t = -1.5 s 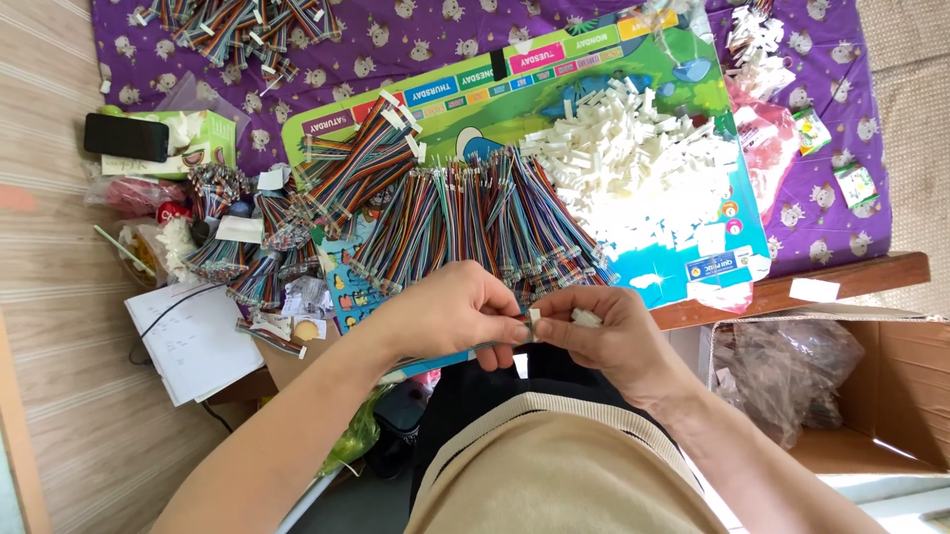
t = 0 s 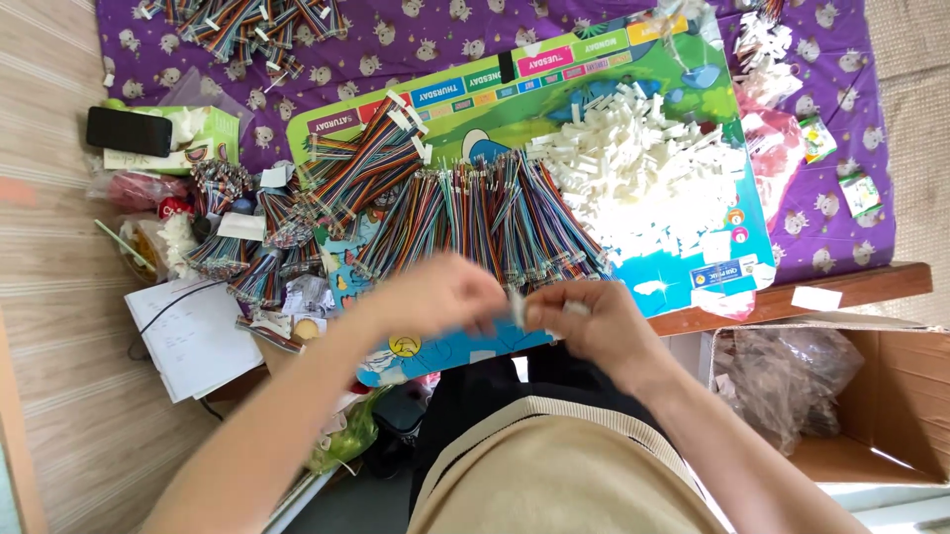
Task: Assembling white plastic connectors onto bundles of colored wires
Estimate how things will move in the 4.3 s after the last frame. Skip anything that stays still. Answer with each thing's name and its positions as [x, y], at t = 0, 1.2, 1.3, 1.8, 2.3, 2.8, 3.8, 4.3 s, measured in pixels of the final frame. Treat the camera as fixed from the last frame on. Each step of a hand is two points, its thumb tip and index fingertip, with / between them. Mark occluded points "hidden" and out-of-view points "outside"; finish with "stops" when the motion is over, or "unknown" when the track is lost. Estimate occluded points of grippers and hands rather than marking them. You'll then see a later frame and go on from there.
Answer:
rainbow wire bundle with white connectors: [506, 309] [339, 203] stops
rainbow wire bundle: hidden [512, 259] [500, 251] [477, 260] [491, 258] [510, 336] [511, 345] [509, 345]
left hand: [508, 299]/[509, 326] [523, 297]/[539, 283] [527, 303]/[544, 279] [499, 251]/[510, 246] [501, 245]/[518, 246] [554, 295]/[552, 304] [551, 306]/[558, 310] [543, 309]/[545, 320]
right hand: [526, 316]/[523, 308] [514, 311]/[525, 337] [524, 327]/[530, 343] [526, 338]/[537, 357] [525, 335]/[544, 361] [566, 246]/[532, 260] [562, 263]/[555, 295] [554, 272]/[540, 289]

